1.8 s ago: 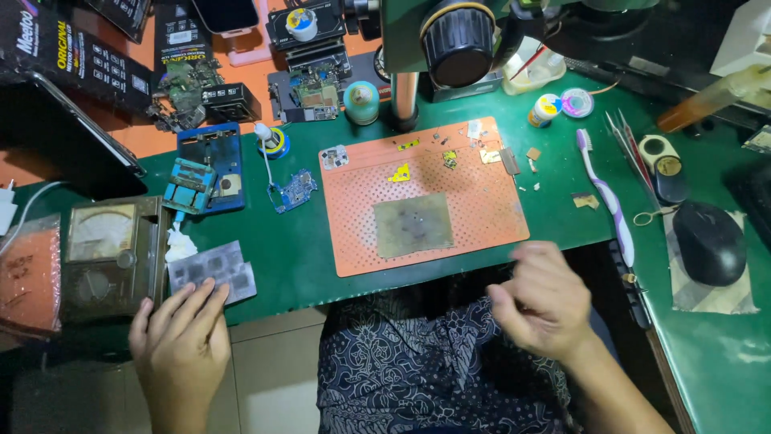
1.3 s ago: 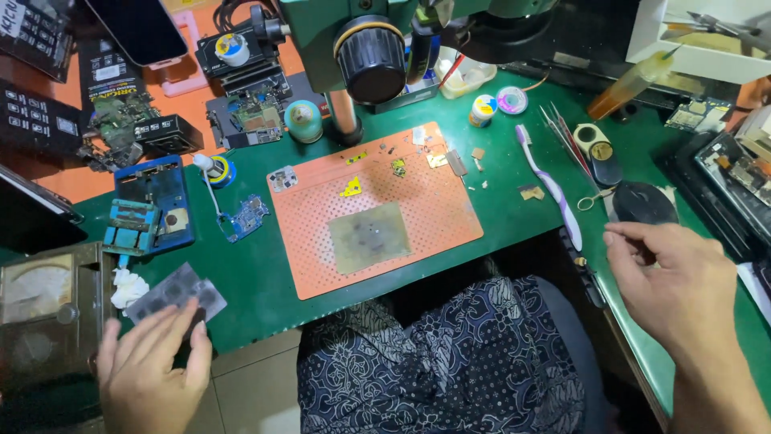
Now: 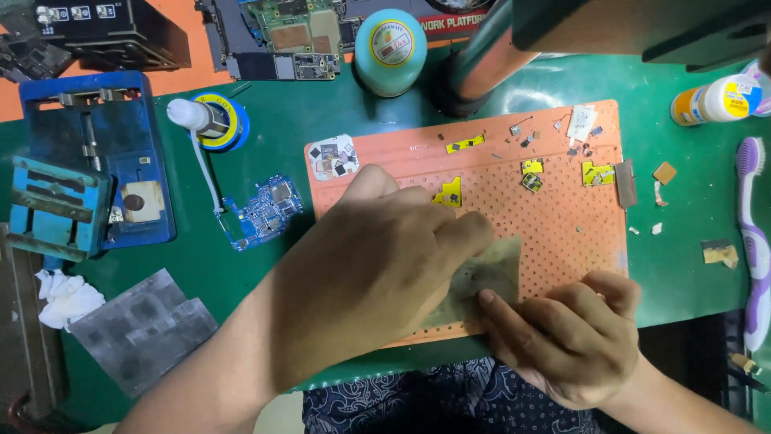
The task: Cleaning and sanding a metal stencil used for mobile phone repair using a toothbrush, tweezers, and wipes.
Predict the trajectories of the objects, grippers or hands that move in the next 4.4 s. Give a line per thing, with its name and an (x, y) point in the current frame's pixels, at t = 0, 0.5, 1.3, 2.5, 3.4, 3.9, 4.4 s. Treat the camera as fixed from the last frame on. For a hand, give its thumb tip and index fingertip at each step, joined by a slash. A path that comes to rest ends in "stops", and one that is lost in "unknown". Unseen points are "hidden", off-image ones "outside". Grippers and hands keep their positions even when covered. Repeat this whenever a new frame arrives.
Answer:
left hand: (454, 250)/(452, 267) (440, 234)/(426, 251) (358, 162)/(353, 173) (339, 160)/(361, 180) (391, 187)/(366, 214) (390, 192)/(374, 222) (386, 186)/(371, 221)
right hand: (490, 322)/(485, 295) (485, 320)/(486, 300) (466, 270)/(471, 281) (455, 199)/(450, 186) outside outside unknown

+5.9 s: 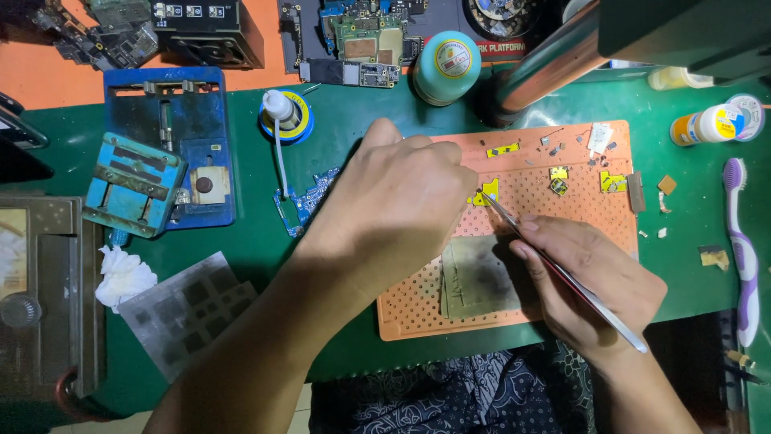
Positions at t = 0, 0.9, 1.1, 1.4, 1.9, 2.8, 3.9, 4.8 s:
metal tweezers with red inner grip: (564, 274) (587, 269) (591, 261) (589, 259) (589, 263) (581, 364) (665, 323) (666, 330)
stepped yellow sticker with chips: (487, 193) (488, 194) (487, 194) (487, 195) (488, 194) (487, 193) (475, 182) (466, 162)
left hand: (434, 193)/(437, 216) (452, 198)/(449, 214) (451, 197)/(448, 215) (452, 197)/(450, 214) (452, 195)/(450, 214) (446, 195)/(450, 217) (454, 183)/(430, 206) (450, 164)/(433, 184)
right hand: (515, 246)/(522, 230) (535, 240)/(543, 232) (535, 235)/(544, 227) (533, 234)/(541, 224) (527, 239)/(538, 227) (541, 343)/(543, 322) (621, 296)/(640, 281) (621, 306)/(630, 289)

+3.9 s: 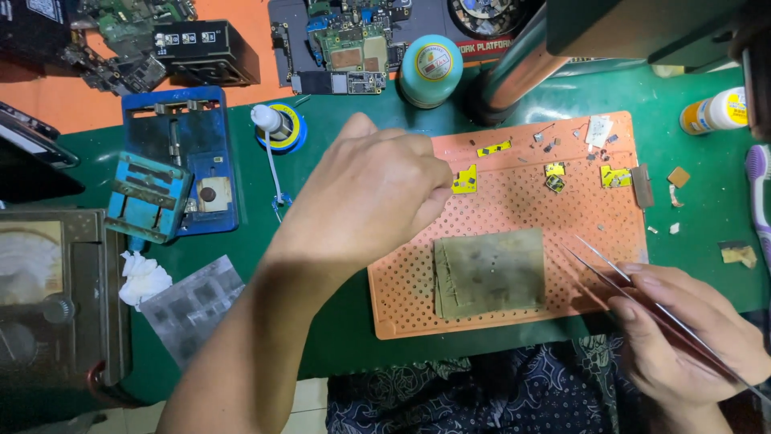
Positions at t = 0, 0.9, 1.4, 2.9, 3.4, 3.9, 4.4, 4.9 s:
metal tweezers with red inner grip: (669, 323) (668, 330) (626, 394) hidden (494, 293) (454, 337) (422, 315) (419, 316)
white flux syringe: (269, 119) (269, 119) hidden (269, 139) (627, 310) (571, 330) (554, 319) (550, 317)
stepped yellow sticker with chips: (464, 181) (452, 162) (450, 171) stops
left hand: (438, 183)/(415, 207) (430, 164)/(418, 185) (557, 349)/(544, 329) outside (538, 347)/(552, 330) (489, 311)/(490, 305) (465, 312)/(452, 298) (462, 308)/(451, 300)
right hand: (622, 294)/(642, 278) (620, 304)/(630, 287) (553, 357)/(571, 335) (267, 173)/(260, 129) (626, 339)/(650, 271) (571, 351)/(559, 312) (561, 335)/(555, 304) (549, 330)/(544, 296)

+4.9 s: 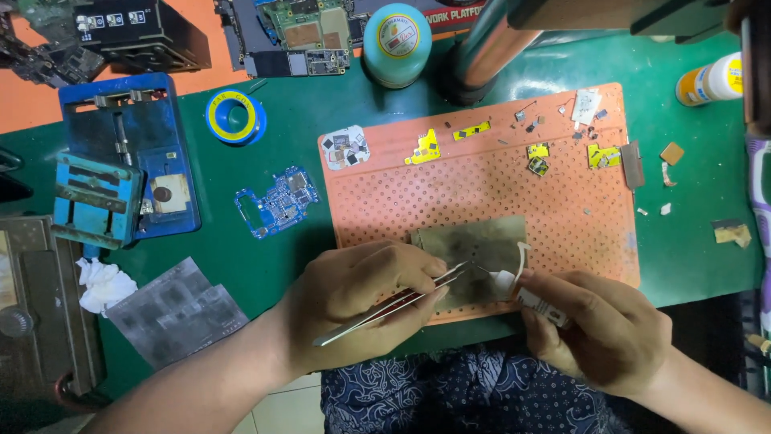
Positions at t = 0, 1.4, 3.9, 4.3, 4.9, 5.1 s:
white flux syringe: (532, 300) (728, 262) (207, 99) stops
left hand: (438, 296)/(423, 291) (433, 302)/(426, 306) (417, 316)/(420, 314) (434, 309)/(428, 302) (428, 301)/(417, 292) (423, 303)/(414, 289)
right hand: (531, 314)/(526, 279) (685, 281)/(751, 229) unknown

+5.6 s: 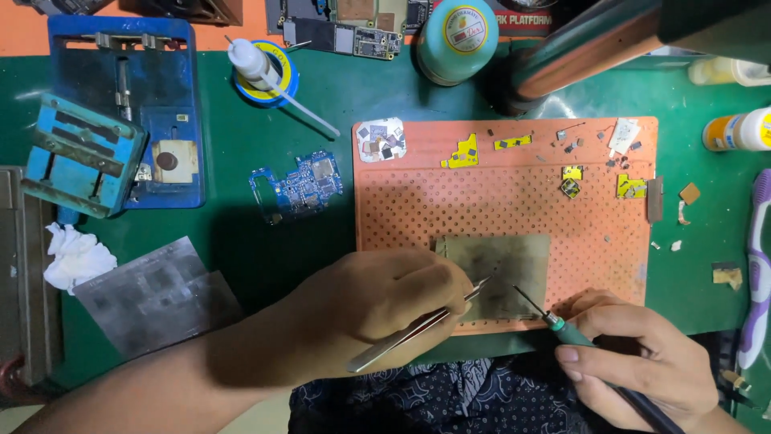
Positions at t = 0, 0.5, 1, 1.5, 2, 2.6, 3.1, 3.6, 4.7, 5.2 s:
soldering iron with green grip: (593, 356) (613, 358) (585, 351) (569, 352) (568, 353) (569, 354) (570, 354) (569, 354) (579, 353) (583, 353)
right hand: (570, 365)/(564, 354) (595, 366)/(602, 325) (556, 362)/(568, 327) (542, 358)/(552, 325) (541, 359)/(555, 330) (537, 355)/(551, 328) (537, 353)/(554, 328) (536, 354)/(551, 328) (547, 357)/(564, 328) (553, 359)/(570, 326)

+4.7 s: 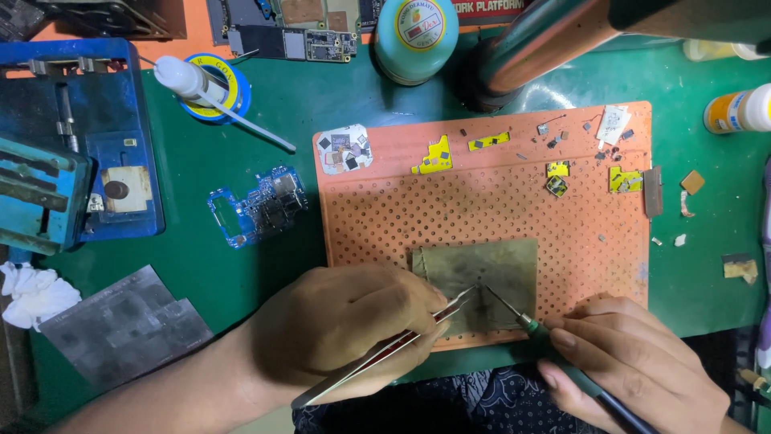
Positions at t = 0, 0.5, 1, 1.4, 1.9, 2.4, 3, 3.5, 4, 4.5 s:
left hand: (437, 325)/(428, 332) (442, 334)/(422, 331) (441, 331)/(426, 333) (443, 332)/(430, 326) (442, 334)/(429, 331) (442, 333)/(430, 333) (442, 334)/(430, 334) (440, 334)/(433, 335) (444, 339)/(427, 335) (441, 332)/(427, 336)

